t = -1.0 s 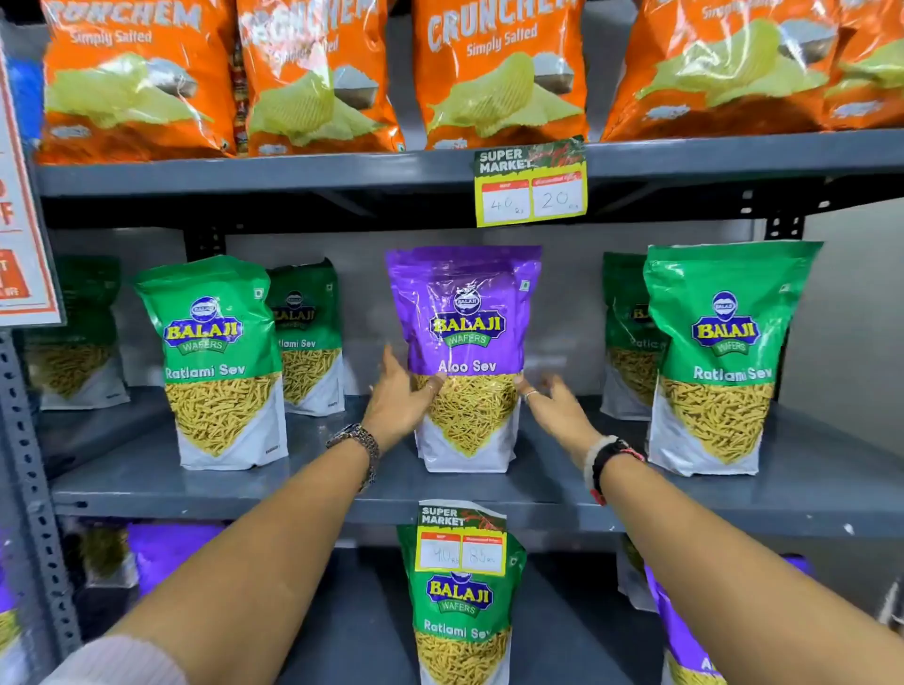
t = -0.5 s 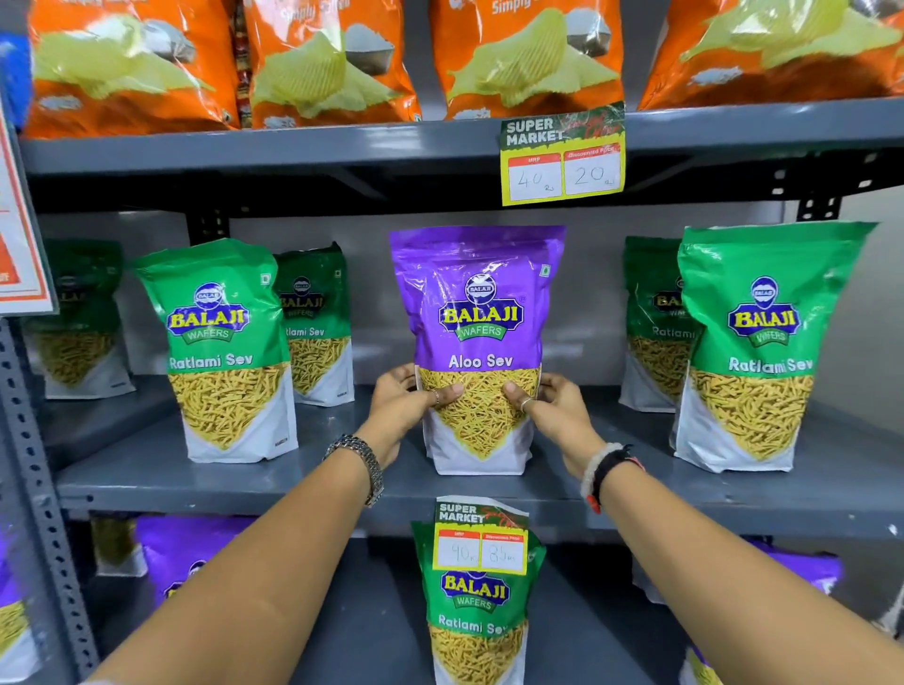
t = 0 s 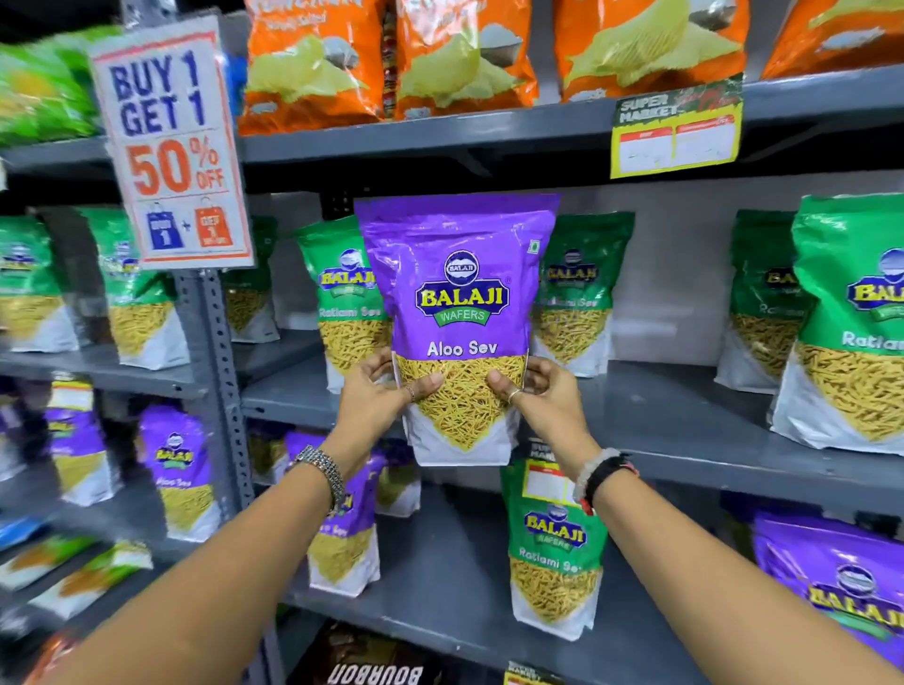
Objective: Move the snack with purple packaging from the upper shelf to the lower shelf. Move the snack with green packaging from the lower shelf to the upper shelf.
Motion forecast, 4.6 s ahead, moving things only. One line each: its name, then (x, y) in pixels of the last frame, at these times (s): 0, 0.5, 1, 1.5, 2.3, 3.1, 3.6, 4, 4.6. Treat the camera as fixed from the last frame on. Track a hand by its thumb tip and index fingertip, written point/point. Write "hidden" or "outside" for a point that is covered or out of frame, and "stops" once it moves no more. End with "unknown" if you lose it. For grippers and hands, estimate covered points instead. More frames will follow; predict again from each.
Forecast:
purple Aloo Sev snack bag: (459, 332) (402, 489) (434, 525) (444, 519) stops
green Ratlami Sev snack bag: (555, 548) (555, 548) (555, 548) (555, 548) (556, 548) (712, 608) (663, 330) (587, 322) (574, 317)
left hand: (438, 380)/(413, 357) (385, 548)/(356, 510) (412, 577)/(398, 542) (418, 568)/(407, 535) (543, 576)/(532, 554) (688, 674)/(660, 619) (649, 392)/(625, 372) (569, 354)/(557, 342) (552, 350)/(541, 336)
right hand: (487, 376)/(503, 367) (428, 539)/(447, 515) (448, 568)/(465, 546) (464, 580)/(477, 557) (567, 595)/(586, 571) outside/(765, 672) (690, 412)/(707, 391) (608, 371)/(620, 356) (590, 357)/(600, 349)

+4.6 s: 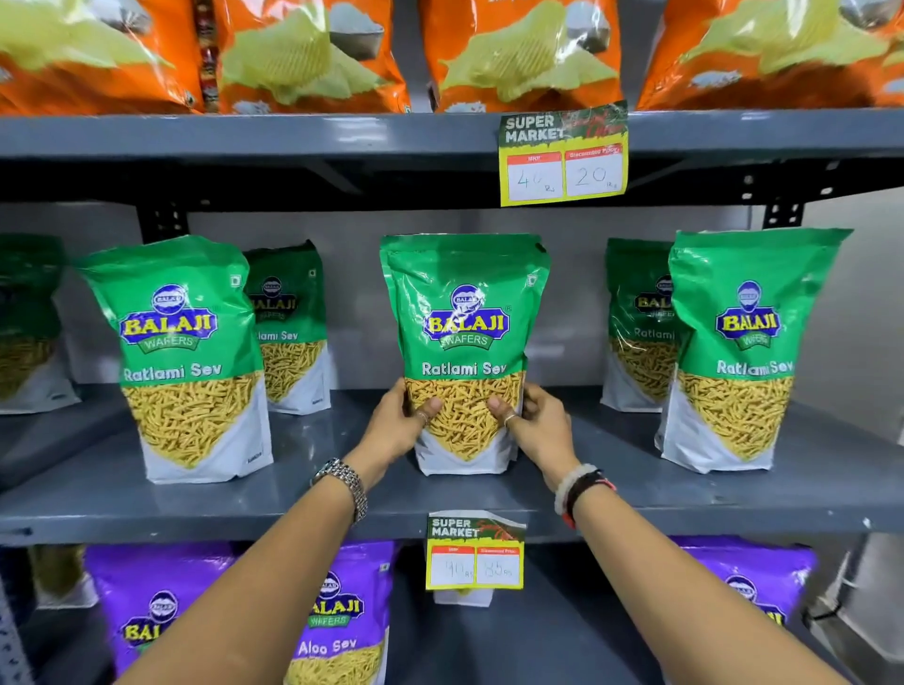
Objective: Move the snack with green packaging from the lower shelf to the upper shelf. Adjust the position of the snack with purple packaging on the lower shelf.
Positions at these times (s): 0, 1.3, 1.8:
purple Aloo Sev snack bag: (336, 621) (329, 621) (385, 622)
green Ratlami Sev snack bag: (465, 353) (481, 363) (481, 363)
left hand: (444, 400)/(431, 382) (287, 679)/(275, 663) outside/(342, 645)
right hand: (486, 403)/(496, 392) (378, 667)/(392, 632) (420, 662)/(429, 649)

